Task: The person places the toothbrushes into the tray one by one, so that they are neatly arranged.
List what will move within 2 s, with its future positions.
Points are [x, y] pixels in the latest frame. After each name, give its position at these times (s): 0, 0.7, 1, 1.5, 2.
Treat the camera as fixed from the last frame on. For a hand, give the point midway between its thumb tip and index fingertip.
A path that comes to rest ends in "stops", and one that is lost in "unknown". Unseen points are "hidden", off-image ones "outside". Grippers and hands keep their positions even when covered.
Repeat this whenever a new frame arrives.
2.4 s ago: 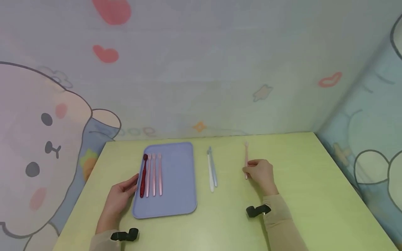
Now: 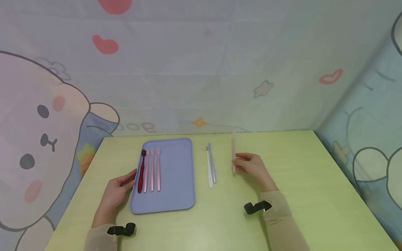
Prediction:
pink toothbrush: [234, 153] [213, 156] [200, 160] [183, 163] [171, 167]
right hand: [231, 155] [211, 160] [199, 163] [184, 168] [172, 172]

